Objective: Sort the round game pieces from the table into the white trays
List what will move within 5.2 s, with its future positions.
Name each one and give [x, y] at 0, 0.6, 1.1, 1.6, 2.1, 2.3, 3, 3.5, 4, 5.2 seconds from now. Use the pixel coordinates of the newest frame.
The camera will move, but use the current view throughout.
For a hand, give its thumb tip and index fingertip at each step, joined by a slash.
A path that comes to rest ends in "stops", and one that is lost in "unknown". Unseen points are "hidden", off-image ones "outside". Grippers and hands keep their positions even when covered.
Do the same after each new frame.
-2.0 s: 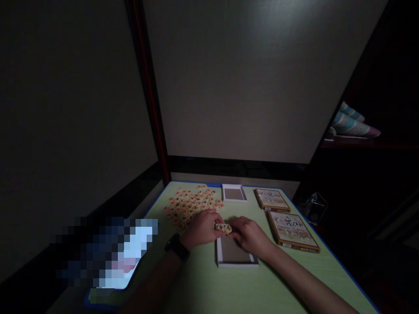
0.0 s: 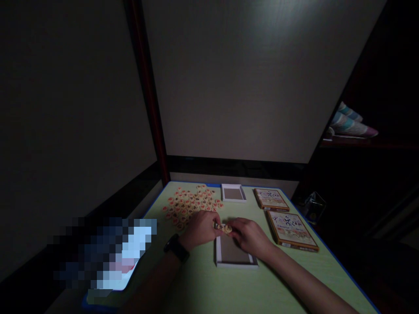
round wooden game piece: hidden hidden hidden hidden hidden hidden hidden [206, 203] [227, 242] [221, 237]
left hand: [221, 231]/[220, 227] [203, 200]/[199, 210] [180, 188]/[176, 193] [180, 192]/[182, 195] [176, 189]/[177, 192] [175, 192]/[176, 192] [180, 204]/[182, 205] [179, 207]/[183, 208] [182, 206]/[182, 206] [183, 207]/[182, 207]
right hand: [231, 232]/[226, 231] [230, 226]/[226, 220] [223, 203]/[217, 204] [201, 196]/[199, 198] [200, 196]/[196, 197] [200, 197]/[196, 197] [198, 196]/[198, 196] [208, 207]/[207, 207] [232, 251]/[231, 246] [230, 243]/[226, 243]

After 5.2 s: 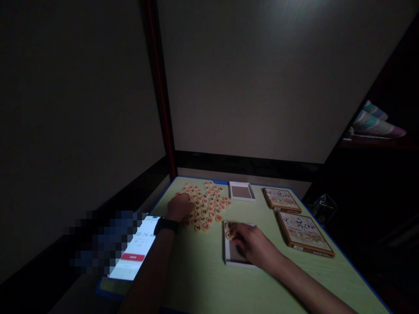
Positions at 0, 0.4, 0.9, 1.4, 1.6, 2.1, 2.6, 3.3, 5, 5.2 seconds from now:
round wooden game piece: hidden hidden [231, 216] [233, 230] [229, 233] stops
left hand: [191, 203]/[189, 202] [189, 198]/[189, 200] [231, 221]/[232, 213] [233, 225]/[231, 218] [224, 215]/[225, 219] [222, 220]/[225, 228] [204, 196]/[206, 202] [198, 201]/[202, 203] [188, 196]/[193, 199] [187, 195]/[191, 198]
right hand: [238, 241]/[234, 241] [239, 243]/[235, 242] [239, 227]/[231, 215] [238, 233]/[230, 229] [235, 237]/[225, 235] [233, 238]/[226, 234] [235, 235]/[230, 230] [249, 214]/[244, 211] [250, 212]/[237, 207] [239, 202]/[227, 199]

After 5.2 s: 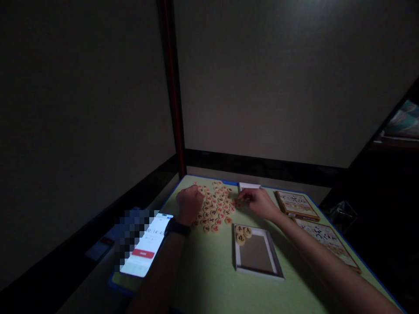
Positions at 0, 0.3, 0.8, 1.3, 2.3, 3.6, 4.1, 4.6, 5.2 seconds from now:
round wooden game piece: hidden hidden hidden hidden hidden hidden hidden [236, 196] [259, 233]
left hand: [196, 194]/[200, 198] [194, 195]/[196, 200] [238, 214]/[232, 222] [239, 227]/[236, 234] [245, 234]/[242, 235] [244, 232]/[239, 239] [240, 228]/[237, 237] [218, 195]/[225, 196] [241, 211]/[241, 206]
right hand: [250, 204]/[237, 201] [235, 192]/[222, 189] [225, 185]/[218, 182] [203, 194]/[195, 195] [195, 204]/[191, 205] [189, 217]/[188, 209] [190, 214]/[191, 209] [233, 201]/[235, 200] [263, 237]/[258, 238]

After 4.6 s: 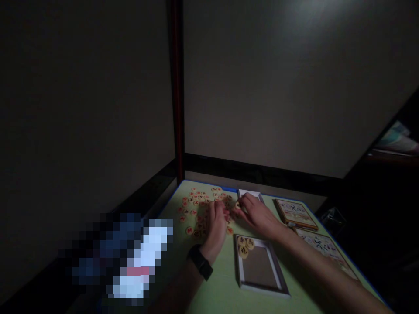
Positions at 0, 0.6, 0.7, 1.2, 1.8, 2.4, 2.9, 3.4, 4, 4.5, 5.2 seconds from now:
round wooden game piece: [238, 205] [263, 246] [260, 251] [267, 243] hidden hidden hidden hidden hidden hidden hidden
round wooden game piece: hidden hidden hidden [250, 232] [255, 243] [251, 254] [250, 253] [252, 253] [253, 250] [249, 253] [249, 251]
left hand: [220, 204]/[226, 204] [245, 222]/[244, 216] [246, 222]/[243, 216] [256, 238]/[254, 227] [262, 247]/[256, 237] [241, 229]/[235, 238] stops
right hand: [235, 210]/[237, 208] [267, 249]/[261, 251] [265, 256]/[257, 254] [265, 248]/[262, 244] [258, 251]/[253, 240] [255, 262]/[255, 259] [250, 259]/[255, 260] [258, 256]/[259, 256] [257, 251]/[256, 247] [247, 261]/[253, 254] [253, 259]/[252, 254]

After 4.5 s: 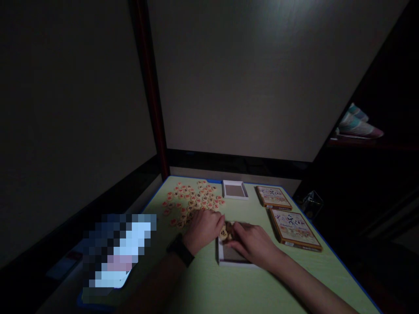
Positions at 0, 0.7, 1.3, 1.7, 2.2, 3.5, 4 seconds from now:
left hand: [222, 217]/[218, 225] [222, 217]/[218, 226] [202, 193]/[203, 196] [189, 192]/[193, 188] [189, 193]/[192, 189] [199, 199]/[201, 199] [214, 198]/[217, 200]
right hand: [228, 243]/[233, 236] [233, 240]/[233, 237] [232, 212]/[230, 216] [212, 194]/[210, 195] [208, 194]/[208, 194] [211, 211]/[209, 210] [217, 205]/[210, 200]

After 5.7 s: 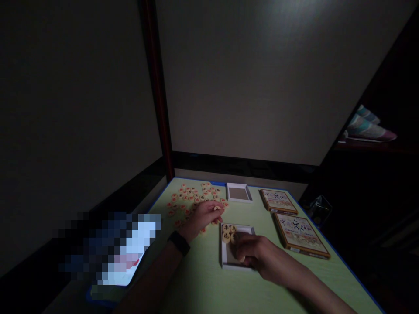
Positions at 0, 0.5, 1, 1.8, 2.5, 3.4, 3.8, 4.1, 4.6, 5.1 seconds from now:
round wooden game piece: [241, 258] [229, 255] [226, 250] [227, 249] [226, 248] hidden hidden hidden hidden hidden
round wooden game piece: [217, 208] [219, 208] [226, 223] [228, 223] [228, 225] [228, 247] stops
left hand: [226, 212]/[224, 209] [228, 212]/[223, 208] [236, 234]/[226, 223] [235, 233]/[229, 225] [236, 240]/[228, 224] [221, 209]/[211, 216] [223, 223]/[224, 225] [223, 221]/[222, 230] [223, 217]/[220, 227] [221, 222]/[217, 233]
right hand: [247, 259]/[243, 270] [233, 256]/[224, 259] [234, 256]/[224, 262] [233, 253]/[227, 253] [237, 241]/[234, 243] [233, 253]/[223, 248] [232, 251]/[223, 247] [232, 251]/[223, 248] [233, 251]/[224, 243] [249, 225]/[245, 217]

